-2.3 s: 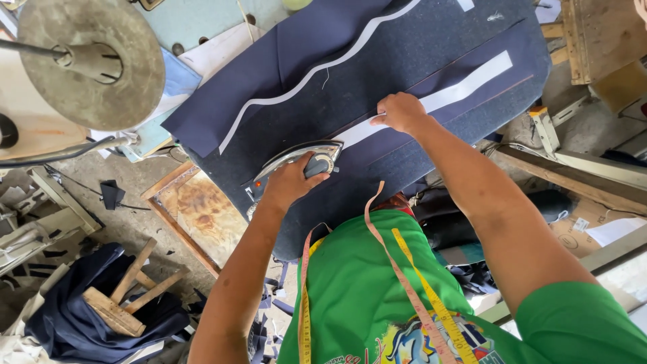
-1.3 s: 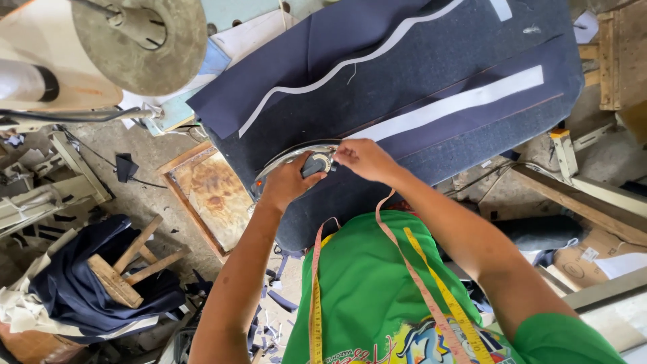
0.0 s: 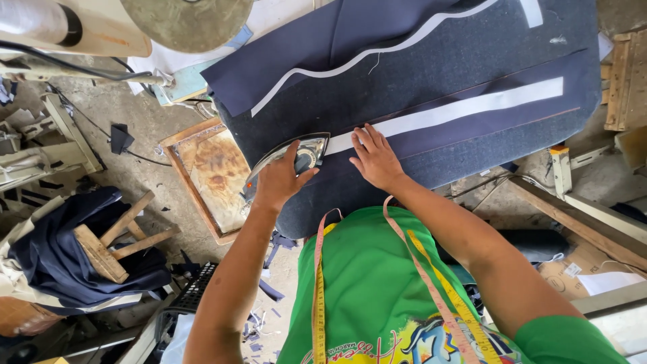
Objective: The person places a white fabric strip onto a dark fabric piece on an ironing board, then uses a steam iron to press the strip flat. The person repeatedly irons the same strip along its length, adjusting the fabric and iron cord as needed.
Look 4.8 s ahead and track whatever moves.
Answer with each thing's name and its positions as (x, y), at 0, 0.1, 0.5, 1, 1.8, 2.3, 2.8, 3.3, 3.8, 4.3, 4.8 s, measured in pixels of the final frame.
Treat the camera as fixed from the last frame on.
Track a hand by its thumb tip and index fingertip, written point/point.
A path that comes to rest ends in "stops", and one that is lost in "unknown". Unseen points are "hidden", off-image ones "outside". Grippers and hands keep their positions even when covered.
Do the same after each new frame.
metal clothes iron: (289, 162) (289, 163) (267, 183) (238, 201) (277, 184) (273, 183) (263, 193) (266, 183) (280, 171) (314, 157) (315, 156)
left hand: (315, 171)/(296, 143) (314, 170)/(297, 145) (282, 182)/(259, 167) (248, 193)/(225, 186) (306, 190)/(287, 168) (301, 189)/(283, 170) (290, 198)/(272, 180) (294, 190)/(277, 169) (309, 181)/(296, 158) (341, 170)/(330, 143) (343, 170)/(331, 143)
right hand: (350, 157)/(349, 137) (345, 164)/(344, 140) (344, 166)/(342, 144) (345, 166)/(343, 144) (345, 166)/(343, 144) (325, 178)/(322, 153) (321, 180)/(318, 156) (321, 180)/(319, 156) (348, 174)/(350, 144) (367, 139)/(370, 122) (369, 137)/(376, 123)

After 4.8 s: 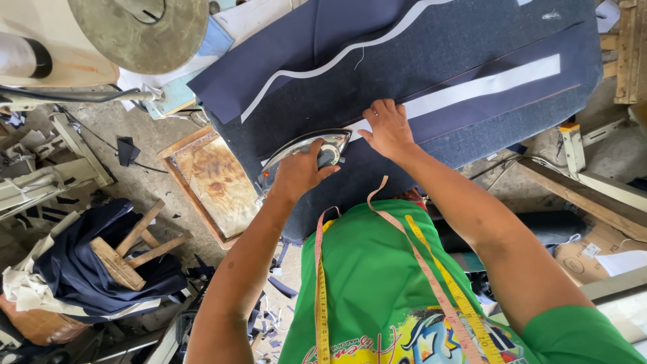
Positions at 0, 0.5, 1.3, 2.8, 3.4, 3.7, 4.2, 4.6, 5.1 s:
metal clothes iron: (305, 156) (306, 154) (306, 154) (353, 129) (366, 123) (374, 122) (388, 119) (395, 117) (395, 118)
left hand: (334, 168)/(321, 141) (336, 167)/(321, 139) (335, 166)/(321, 140) (383, 143)/(366, 116) (394, 141)/(377, 112) (404, 139)/(387, 111) (420, 135)/(402, 107) (427, 132)/(409, 104) (430, 131)/(410, 104)
right hand: (361, 132)/(367, 116) (384, 121)/(398, 102) (383, 117)/(390, 116) (406, 105)/(415, 104) (419, 99)/(427, 99) (426, 97)/(435, 95) (441, 93)/(450, 90) stops

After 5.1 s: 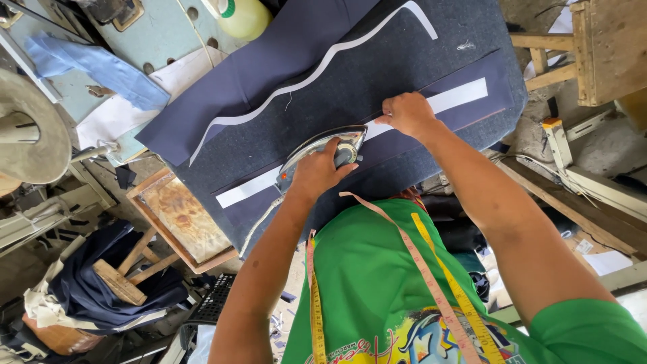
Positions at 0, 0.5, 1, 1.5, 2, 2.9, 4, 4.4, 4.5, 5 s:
metal clothes iron: (321, 155) (300, 166) (297, 167) (263, 193) (259, 192) (234, 206) (195, 234) (182, 238) (184, 235) (205, 216)
left hand: (353, 166)/(337, 139) (327, 177)/(309, 152) (324, 176)/(308, 153) (284, 198)/(267, 178) (282, 196)/(266, 178) (256, 214)/(242, 196) (209, 237)/(196, 221) (200, 244)/(187, 226) (205, 241)/(192, 220) (228, 225)/(220, 201)
right hand: (379, 121)/(388, 116) (380, 121)/(390, 114) (346, 167)/(344, 142) (343, 165)/(348, 143) (309, 178)/(312, 155) (285, 194)/(283, 173) (268, 199)/(269, 182) (251, 211)/(248, 194) (250, 212)/(248, 194) (300, 185)/(301, 173)

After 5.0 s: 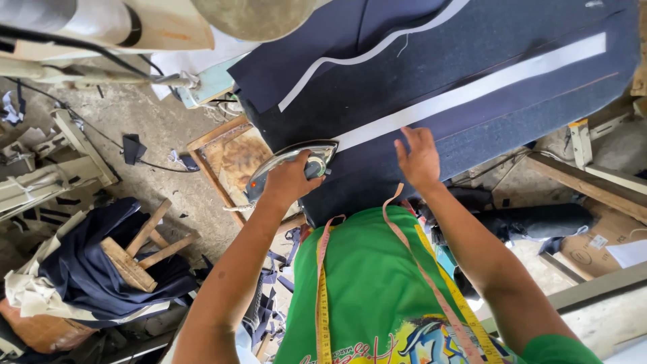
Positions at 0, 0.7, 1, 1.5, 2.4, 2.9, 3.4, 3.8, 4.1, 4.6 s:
metal clothes iron: (293, 168) (340, 142) (350, 137) (359, 135) (362, 132) (384, 121) (401, 114) stops
left hand: (322, 178)/(309, 153) (369, 155)/(356, 129) (380, 151)/(366, 125) (388, 150)/(374, 124) (389, 151)/(374, 123) (415, 137)/(397, 111) (432, 129)/(417, 101) (436, 125)/(417, 99) stops
right hand: (395, 141)/(400, 128) (403, 125)/(403, 135) (414, 115)/(414, 103) (444, 103)/(452, 82) (449, 93)/(454, 93) (449, 95)/(454, 95) (449, 93)/(455, 94) (460, 88)/(465, 87) stops

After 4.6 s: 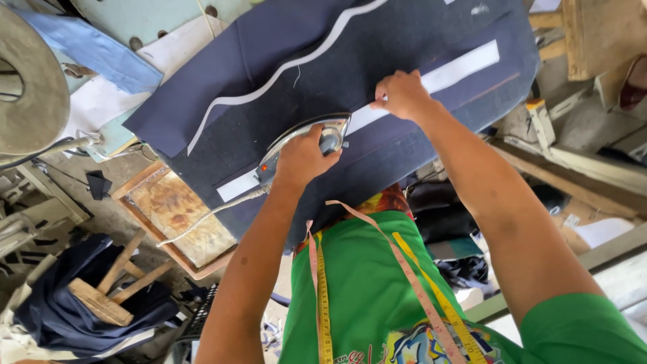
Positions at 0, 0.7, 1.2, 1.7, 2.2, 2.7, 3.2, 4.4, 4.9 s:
metal clothes iron: (305, 146) (328, 136) (340, 130) (343, 127) (352, 122) (359, 119) (365, 119) (379, 111) (382, 109)
straight white fabric strip: (361, 117) (363, 119) (365, 118) (367, 116) (369, 113) (371, 113) (370, 114) (375, 113) (376, 112)
left hand: (338, 153)/(320, 129) (360, 147)/(344, 122) (373, 142)/(355, 117) (376, 140)/(359, 115) (385, 136)/(366, 110) (393, 132)/(373, 107) (399, 132)/(380, 105) (413, 127)/(396, 98) (417, 126)/(400, 98)
right hand: (371, 106)/(378, 102) (385, 101)/(391, 99) (398, 94)/(404, 91) (398, 94)/(405, 91) (429, 78)/(438, 72) (430, 75)/(440, 71) (442, 72)/(452, 66) (468, 56)/(475, 53) (468, 55)/(474, 53)

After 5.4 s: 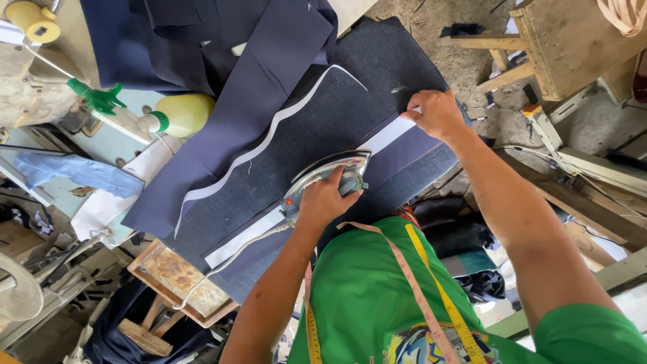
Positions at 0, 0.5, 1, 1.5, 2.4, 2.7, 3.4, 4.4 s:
metal clothes iron: (326, 182) (334, 173) (339, 168) (348, 157) (370, 136) (377, 129) (385, 125) (412, 111)
straight white fabric strip: (331, 174) (329, 173) (332, 171) (336, 165) (333, 171) (334, 171) (339, 171) (348, 166)
left hand: (360, 195)/(342, 167) (371, 182)/(353, 154) (374, 178)/(356, 150) (384, 167)/(364, 141) (407, 142)/(381, 121) (413, 135)/(386, 114) (417, 133)/(390, 111) (451, 112)/(417, 91)
right hand: (404, 115)/(410, 113) (407, 112)/(413, 107) (414, 108)/(415, 104) (415, 108)/(419, 104) (418, 107)/(419, 103) (420, 109)/(421, 105) (427, 117)/(429, 109) (457, 120)/(467, 116)

